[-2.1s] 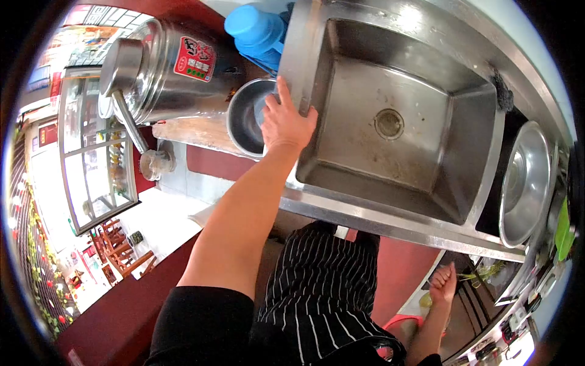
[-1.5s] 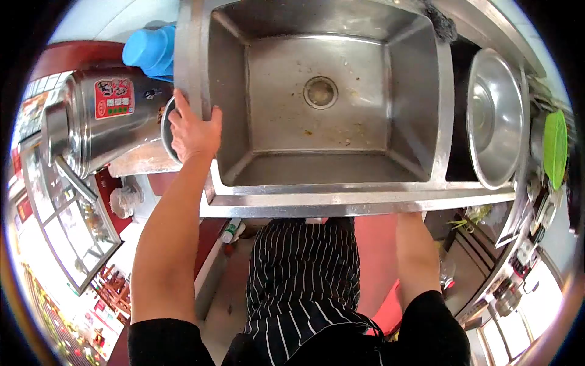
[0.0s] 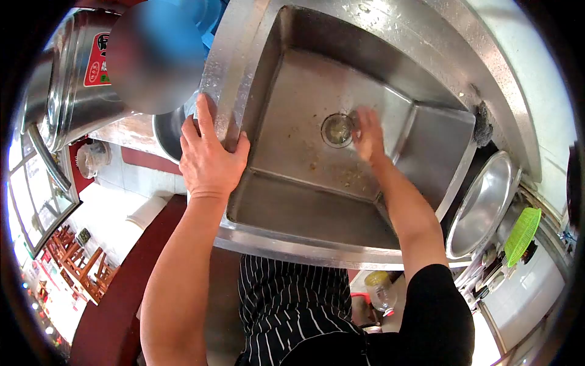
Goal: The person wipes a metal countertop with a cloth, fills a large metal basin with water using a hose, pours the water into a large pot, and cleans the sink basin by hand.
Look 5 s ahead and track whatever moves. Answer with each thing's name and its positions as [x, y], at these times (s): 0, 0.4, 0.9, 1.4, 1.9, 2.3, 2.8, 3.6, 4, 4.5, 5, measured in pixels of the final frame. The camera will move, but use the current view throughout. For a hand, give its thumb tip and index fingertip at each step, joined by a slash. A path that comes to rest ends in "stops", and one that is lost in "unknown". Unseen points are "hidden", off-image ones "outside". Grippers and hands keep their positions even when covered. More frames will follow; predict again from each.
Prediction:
wet food scraps: [337, 130] [334, 130] [337, 128] [324, 136] [397, 236] [373, 267] [338, 130] [338, 130] [337, 128] [330, 132] [411, 273]
right hand: [352, 133]/[355, 113] [340, 137]/[342, 122] [325, 136]/[330, 132] [326, 128]/[326, 140] [421, 241]/[414, 255] [388, 262]/[384, 265] [374, 264]/[369, 269] [351, 148]/[356, 146] [325, 135]/[332, 128] [328, 126]/[326, 140] [424, 258]/[414, 272]

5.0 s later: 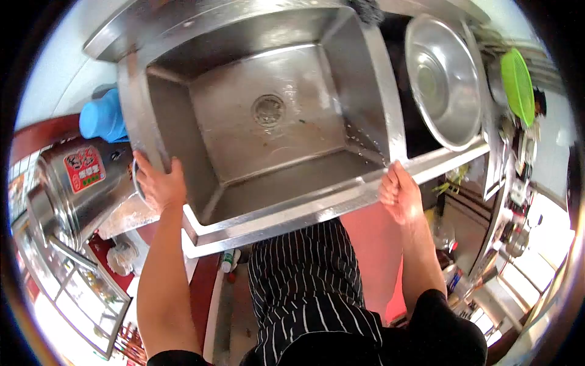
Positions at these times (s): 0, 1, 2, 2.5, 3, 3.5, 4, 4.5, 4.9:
wet food scraps: [388, 183] [262, 110] [241, 109] [263, 110] [261, 121] [311, 130] [396, 206] [268, 110] [268, 110]
right hand: [396, 160]/[395, 181] [317, 159]/[318, 157] [250, 119]/[245, 112] [259, 122]/[262, 115] [252, 114]/[261, 118] [304, 112]/[313, 128] [400, 190]/[397, 199] [372, 194]/[368, 196] [285, 156]/[288, 158]

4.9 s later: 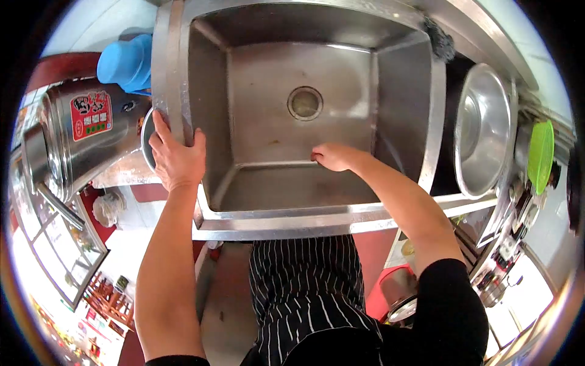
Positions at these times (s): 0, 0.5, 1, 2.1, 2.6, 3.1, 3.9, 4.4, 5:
wet food scraps: [304, 103] [304, 103] [304, 103] [304, 103] [305, 103] [300, 109] [416, 228] [304, 103] [304, 103]
right hand: [315, 157]/[316, 160] [284, 139]/[279, 131] [284, 122]/[274, 109] [293, 122]/[283, 104] [291, 114]/[296, 105] [293, 100]/[297, 110] [416, 218]/[408, 222] [392, 201]/[387, 203] [321, 101]/[326, 86]

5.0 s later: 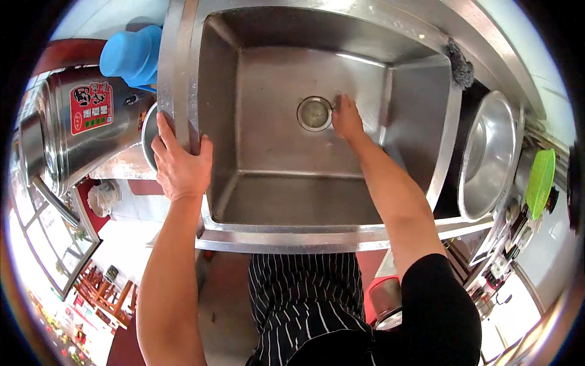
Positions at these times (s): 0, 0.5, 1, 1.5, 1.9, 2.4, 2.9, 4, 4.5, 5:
wet food scraps: [314, 113] [313, 113] [313, 112] [308, 115] [315, 125] [422, 256] hidden [314, 114] [311, 121] [367, 146]
right hand: [332, 113]/[338, 98] [305, 97]/[303, 77] [306, 127]/[306, 109] [300, 121]/[306, 118] [312, 119]/[315, 133] [427, 247]/[419, 255] [397, 209]/[392, 213] [313, 130]/[310, 117] [306, 125]/[308, 122] [368, 151]/[366, 146]

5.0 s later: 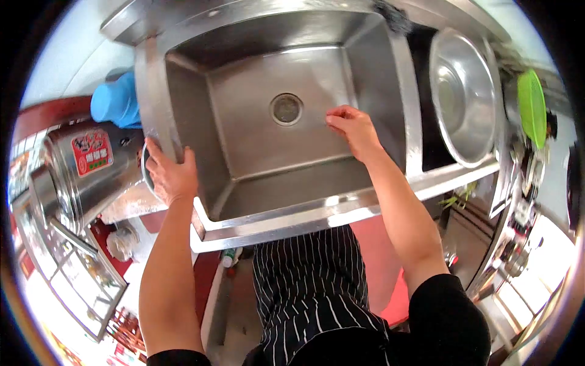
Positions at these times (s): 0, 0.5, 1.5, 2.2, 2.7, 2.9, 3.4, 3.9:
right hand: [329, 121]/[328, 118] [405, 212]/[405, 208] [280, 97]/[276, 78] [257, 145]/[244, 136] [285, 91]/[286, 73] [284, 123]/[277, 104] [257, 123]/[250, 105] [289, 129]/[279, 117]

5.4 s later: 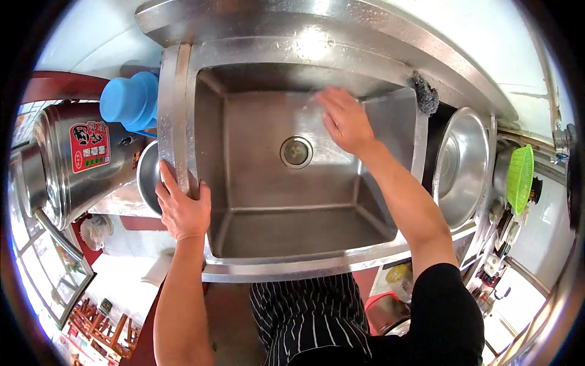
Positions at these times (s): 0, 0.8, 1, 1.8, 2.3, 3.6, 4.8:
right hand: [333, 107]/[332, 87] [277, 187]/[271, 168] [238, 194]/[228, 176] [249, 194]/[239, 178] [298, 165]/[291, 149] [301, 165]/[300, 155] [297, 167]/[293, 161]

